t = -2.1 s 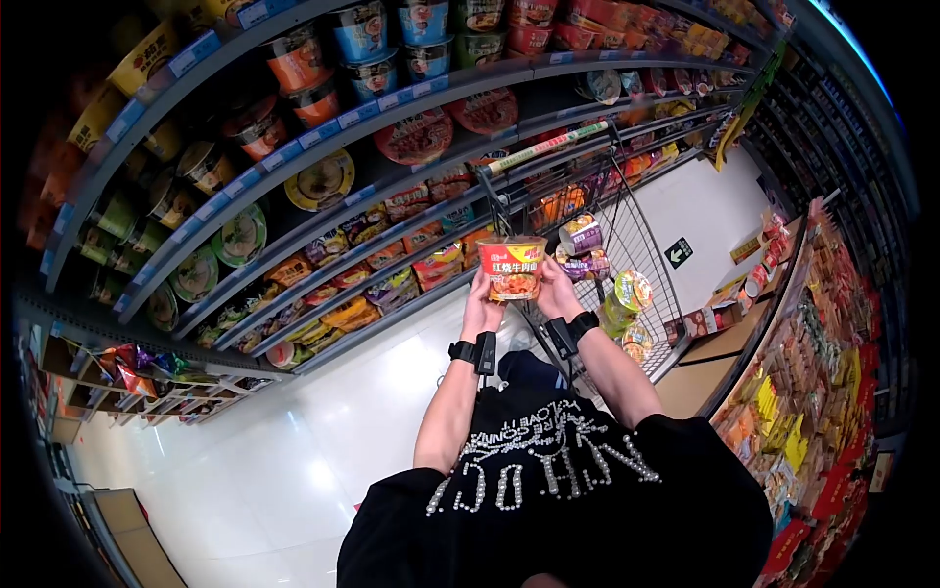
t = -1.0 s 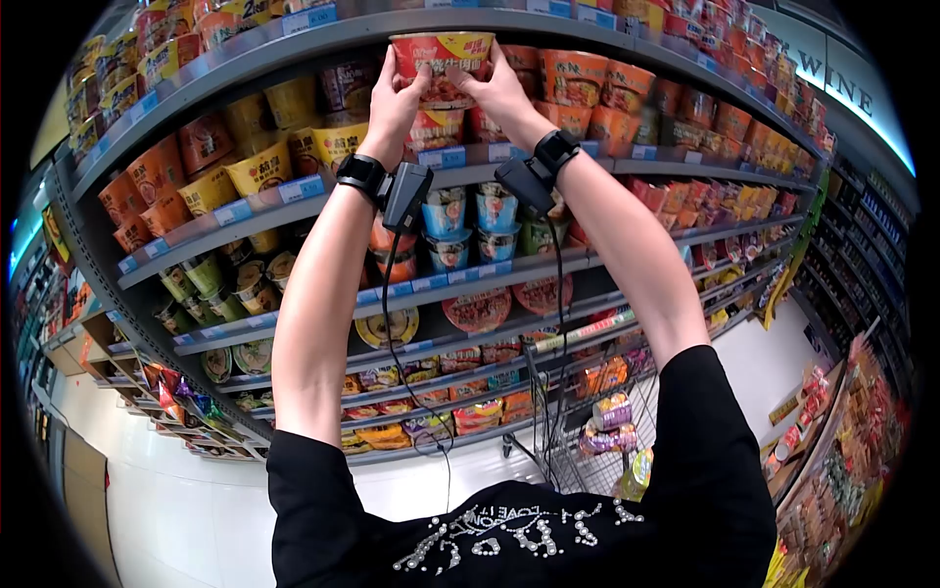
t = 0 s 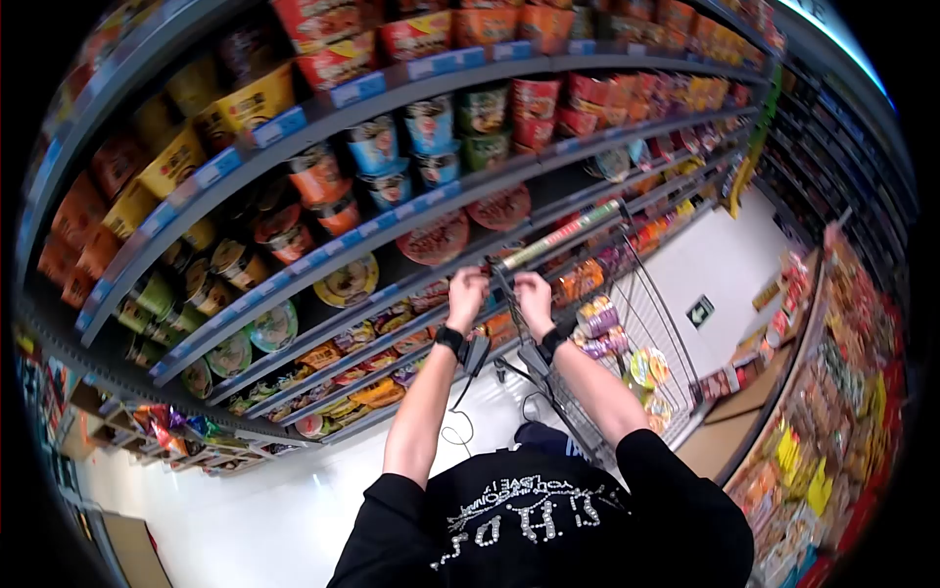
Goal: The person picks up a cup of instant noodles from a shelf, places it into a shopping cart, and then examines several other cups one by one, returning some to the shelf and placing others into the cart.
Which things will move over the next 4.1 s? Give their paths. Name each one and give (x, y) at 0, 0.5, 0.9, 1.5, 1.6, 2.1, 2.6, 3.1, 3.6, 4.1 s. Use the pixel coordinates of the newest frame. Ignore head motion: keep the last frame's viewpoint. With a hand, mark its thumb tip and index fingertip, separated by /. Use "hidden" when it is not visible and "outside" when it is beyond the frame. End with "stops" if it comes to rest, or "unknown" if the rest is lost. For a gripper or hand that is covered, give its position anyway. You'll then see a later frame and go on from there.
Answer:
purple instant noodle bowl: (598, 318) (598, 318) (598, 318) (617, 304) (623, 297) (638, 290) (652, 272) (649, 274) (640, 270) (618, 242)
wire shopping cart: (605, 331) (612, 330) (629, 311) (657, 268) (659, 261) (687, 260) stops
left hand: (482, 278)/(481, 269) (549, 373)/(550, 368) (541, 332)/(541, 335) (574, 306)/(569, 307) (582, 301)/(576, 300) (611, 280)/(607, 280) (620, 266)/(613, 264) (643, 262)/(633, 260) (626, 249)/(631, 253) (602, 233)/(599, 234)
right hand: (523, 278)/(517, 273) (644, 427)/(639, 419) (633, 396)/(626, 390) (647, 292)/(627, 297) (651, 282)/(632, 285) (660, 275)/(645, 277) (676, 260)/(658, 269) (673, 260)/(655, 263) (667, 257)/(655, 255) (643, 231)/(618, 230)

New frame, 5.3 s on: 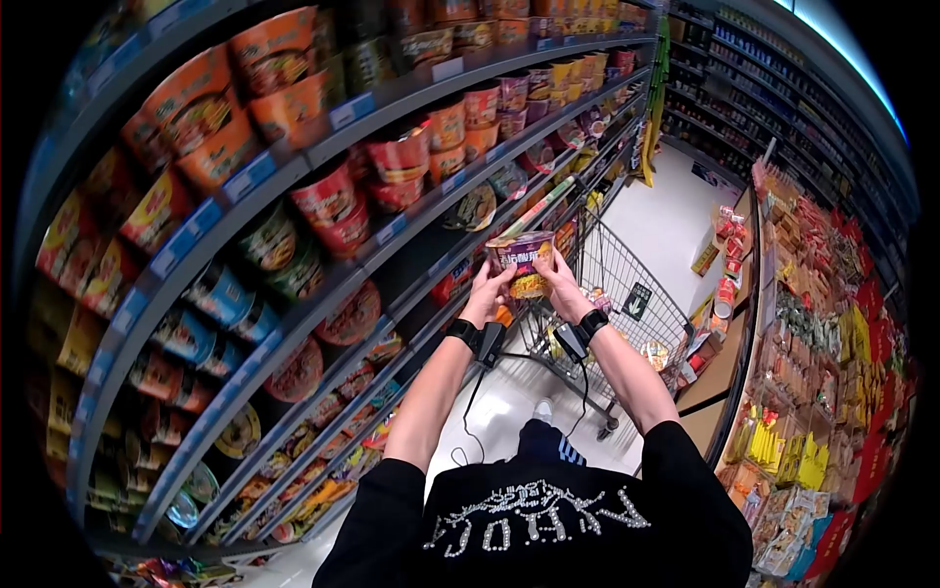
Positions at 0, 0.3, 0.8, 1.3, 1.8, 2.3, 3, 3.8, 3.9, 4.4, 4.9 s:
purple instant noodle bowl: (523, 265) (569, 131) outside outside outside hidden hidden hidden hidden hidden hidden
yellow instant noodle bowl: (81, 338) (81, 338) (81, 338) (81, 338) (81, 338) (81, 338) (81, 338) (71, 337) (70, 340) (63, 380) (165, 455)
left hand: (512, 261)/(504, 249) (563, 138)/(545, 120) (577, 9)/outside (561, 15)/(545, 5) (557, 76)/(554, 72) (444, 301)/(444, 292) (73, 411)/(73, 400) (61, 360)/(69, 360) (51, 363)/(54, 355) unknown
right hand: (539, 254)/(540, 238) (573, 139)/(581, 124) (584, 9)/outside (549, 7)/outside (564, 74)/(561, 68) (474, 256)/(462, 256) (85, 363)/(85, 336) (70, 365)/(63, 302) (70, 358)/(60, 298) (46, 398)/(44, 347) (144, 469)/(142, 437)

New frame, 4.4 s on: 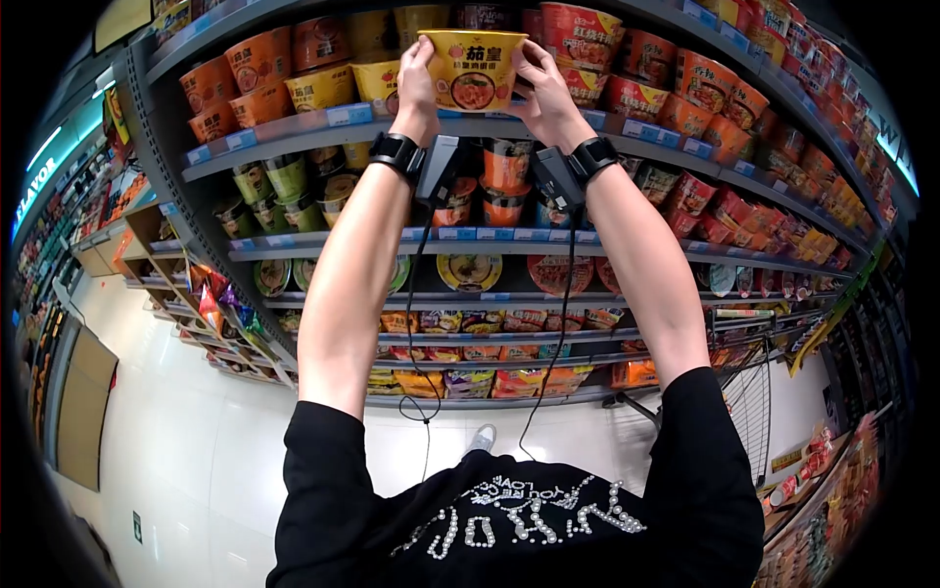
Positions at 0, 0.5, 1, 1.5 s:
yellow instant noodle bowl: (473, 71) (486, 215) (479, 235) (409, 86)
left hand: (429, 37)/(437, 34) (436, 190)/(457, 180) (434, 222)/(436, 200) (391, 67)/(351, 46)
right hand: (516, 53)/(526, 39) (527, 196)/(515, 181) (522, 219)/(511, 203) (428, 89)/(445, 50)

